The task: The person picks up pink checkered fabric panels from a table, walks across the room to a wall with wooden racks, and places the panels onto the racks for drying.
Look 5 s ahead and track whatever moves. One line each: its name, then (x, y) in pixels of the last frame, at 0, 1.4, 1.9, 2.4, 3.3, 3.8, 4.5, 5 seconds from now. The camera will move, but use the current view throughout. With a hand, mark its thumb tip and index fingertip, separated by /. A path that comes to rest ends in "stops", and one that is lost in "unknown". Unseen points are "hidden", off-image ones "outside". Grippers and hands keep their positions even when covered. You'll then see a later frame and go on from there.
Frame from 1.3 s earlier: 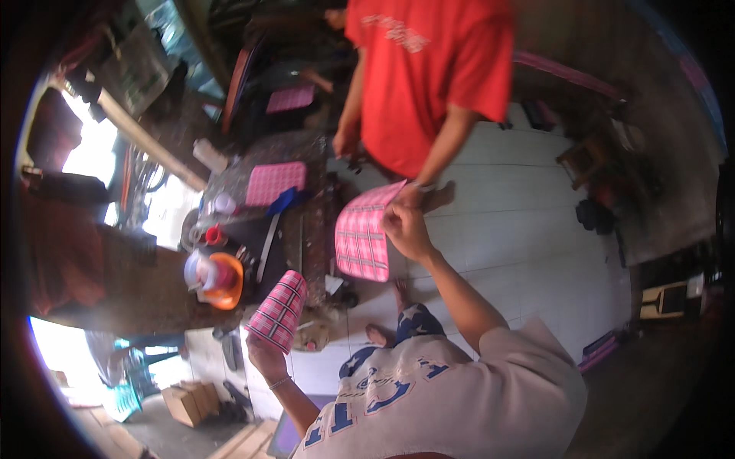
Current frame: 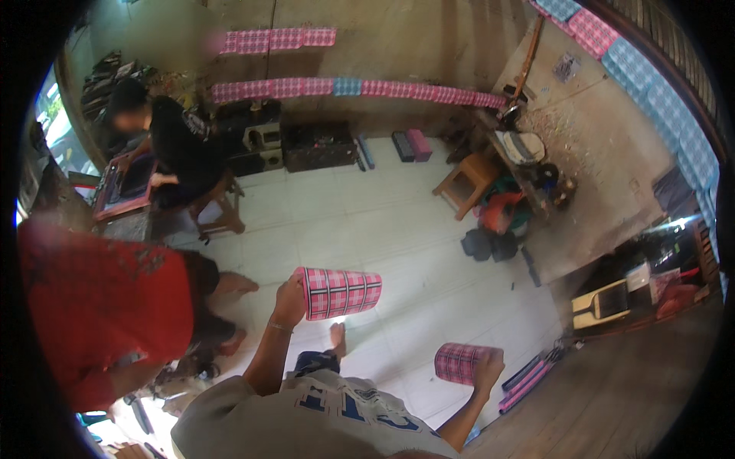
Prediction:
pink checkered fabric panel: (465, 364) (392, 95) (354, 27) (349, 42) stops
pink checkered fabric panel: (339, 293) (299, 111) (294, 88) (308, 90) (326, 71) (338, 65) (384, 34) (380, 46)
left hand: (306, 278)/(312, 279) (282, 95)/(287, 94) (284, 72)/(287, 71) (302, 73)/(304, 73) (317, 53)/(319, 53) (326, 48)/(329, 49) (332, 58)/(334, 62) (328, 66)/(330, 70)
right hand: (489, 352)/(490, 351) (407, 88)/(406, 89) (374, 27)/(373, 28) (366, 35)/(365, 34) (362, 44)/(359, 45) (358, 47)/(355, 45) (403, 31)/(402, 29) (394, 36)/(393, 35)

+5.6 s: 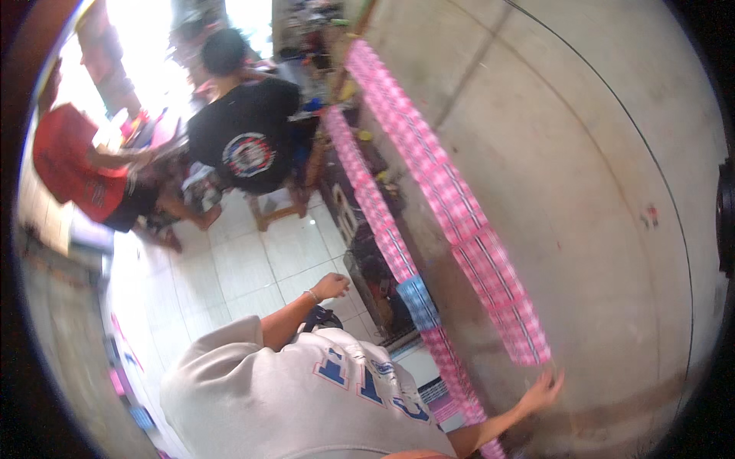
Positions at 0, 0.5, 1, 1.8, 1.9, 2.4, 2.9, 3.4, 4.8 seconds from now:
left hand: (345, 281)/(346, 286) (258, 329)/(263, 334) (233, 318)/(238, 320) (215, 320)/(219, 321) (206, 309)/(210, 310) (183, 256)/(188, 259) (189, 258)/(194, 260) (201, 294)/(202, 296) (191, 275)/(195, 276)
right hand: (553, 373)/(563, 367) (436, 262)/(437, 256) (308, 239)/(309, 235) (302, 257)/(304, 260) (284, 238)/(285, 241) (265, 213)/(266, 217) (282, 218)/(285, 220) (248, 211)/(248, 214) (260, 213)/(258, 217)

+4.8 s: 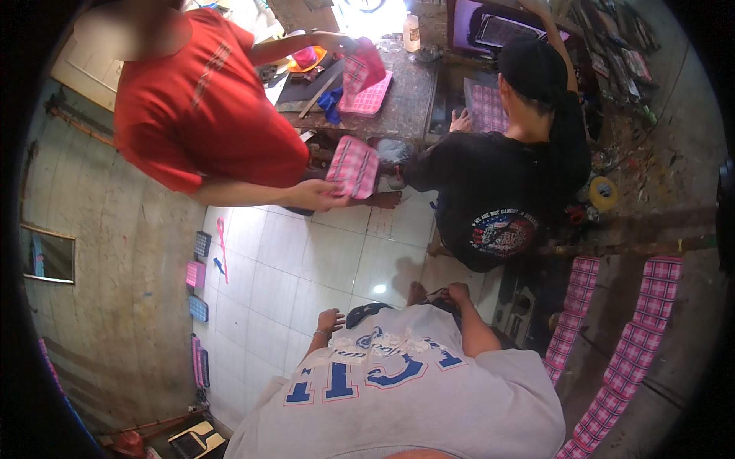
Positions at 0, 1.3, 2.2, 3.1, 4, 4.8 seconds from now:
left hand: (338, 311)/(342, 310) (332, 291)/(332, 292) (280, 191)/(285, 197) (265, 139)/(266, 144) (270, 147)/(268, 151) (276, 144)/(275, 145)
right hand: (448, 286)/(444, 287) (396, 270)/(396, 270) (337, 162)/(341, 168) (314, 152)/(319, 156) (320, 158)/(323, 161) (323, 160)/(325, 163)

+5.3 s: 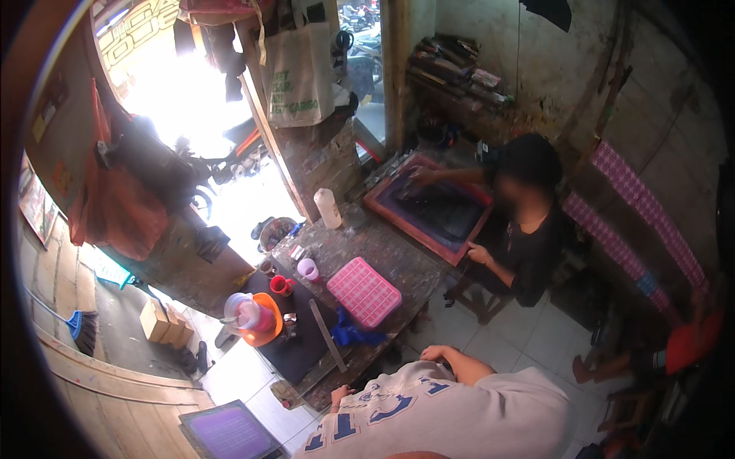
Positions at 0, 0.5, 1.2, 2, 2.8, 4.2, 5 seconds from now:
pink checkered fabric panel: (445, 208) (445, 208) (445, 208) (445, 208) (445, 208) (333, 314) (337, 326)
left hand: (356, 389)/(349, 387) (348, 396)/(346, 397) (350, 388)/(347, 389) (359, 394)/(353, 393) (351, 409)/(354, 410) (362, 386)/(365, 384) (304, 359)/(311, 344)
right hand: (420, 363)/(420, 363) (431, 352)/(431, 354) (434, 353)/(431, 355) (438, 347)/(439, 349) (430, 351)/(432, 355) (334, 309)/(330, 310) (346, 289)/(343, 294)

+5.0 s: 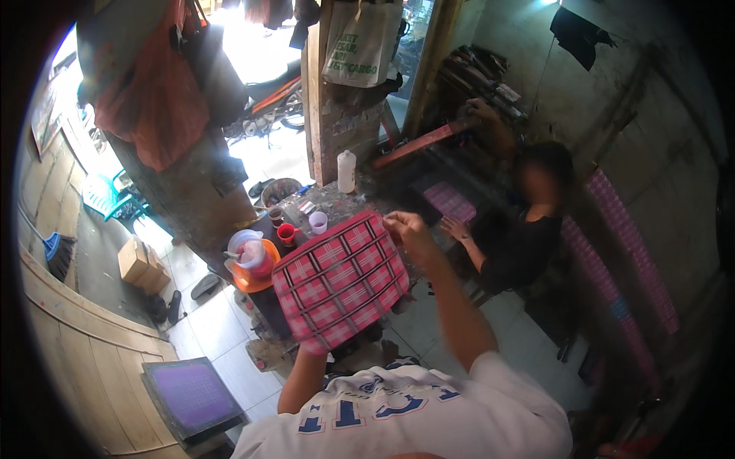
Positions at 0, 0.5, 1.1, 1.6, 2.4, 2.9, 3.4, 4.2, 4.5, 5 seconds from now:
pink checkered fabric panel: (340, 281) (341, 288) (342, 284) (358, 289) (354, 300) (284, 317) (285, 292) (281, 303) (281, 306) (275, 307)
left hand: (329, 289)/(338, 275) (303, 282)/(326, 272) (301, 276)/(324, 267) (294, 282)/(319, 278) (305, 292)/(322, 295) (247, 310)/(256, 305) (249, 290)/(258, 286) (244, 300)/(253, 297) (244, 303)/(252, 298) (239, 308)/(248, 302)
right hand: (388, 221)/(382, 227) (298, 233)/(289, 222) (394, 264)/(383, 266) (400, 264)/(392, 264) (401, 283)/(393, 283) (427, 400)/(426, 401) (420, 356)/(417, 357) (417, 367)/(415, 368) (416, 367)/(414, 369) (416, 360)/(414, 362)

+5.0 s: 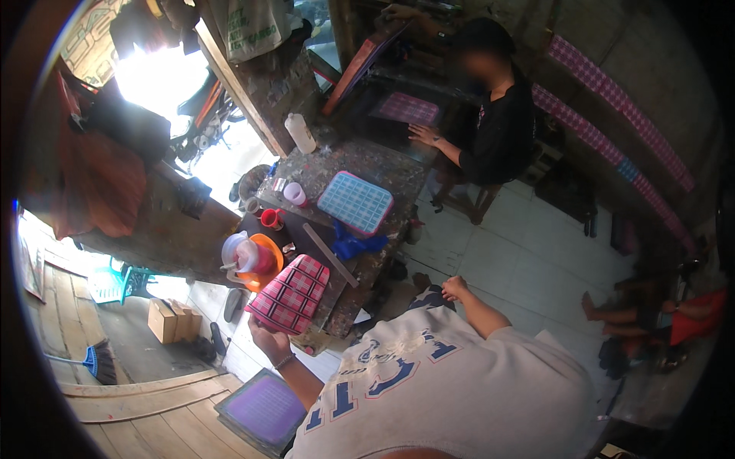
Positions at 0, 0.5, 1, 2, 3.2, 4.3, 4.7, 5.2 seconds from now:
pink checkered fabric panel: (288, 294) (292, 286) (295, 278) (297, 287) (299, 284) (303, 265) (312, 253) (308, 256)
right hand: (444, 285)/(443, 288) (444, 288)/(444, 290) (446, 291)/(446, 293) (452, 294)/(452, 297) (448, 270)/(446, 272) (433, 252)/(432, 255) (442, 249)/(441, 252) (443, 254)/(442, 257)

